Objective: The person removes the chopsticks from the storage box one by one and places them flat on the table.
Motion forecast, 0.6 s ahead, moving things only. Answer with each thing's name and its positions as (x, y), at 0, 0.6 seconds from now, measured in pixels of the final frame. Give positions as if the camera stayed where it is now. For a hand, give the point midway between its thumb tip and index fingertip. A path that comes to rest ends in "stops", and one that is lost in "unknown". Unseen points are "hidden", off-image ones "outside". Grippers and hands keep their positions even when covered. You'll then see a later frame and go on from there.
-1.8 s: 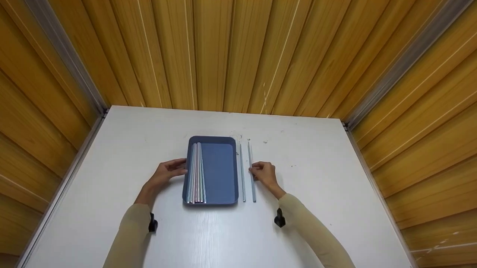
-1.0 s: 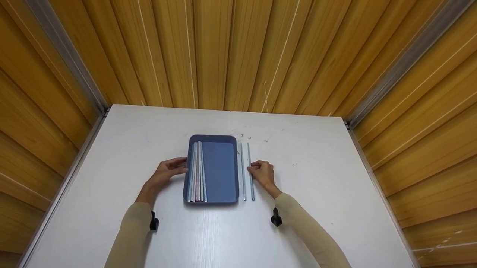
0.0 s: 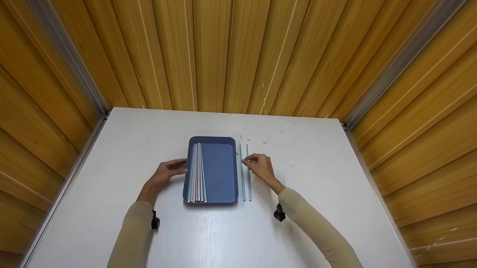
right hand: (247, 163) (232, 158)

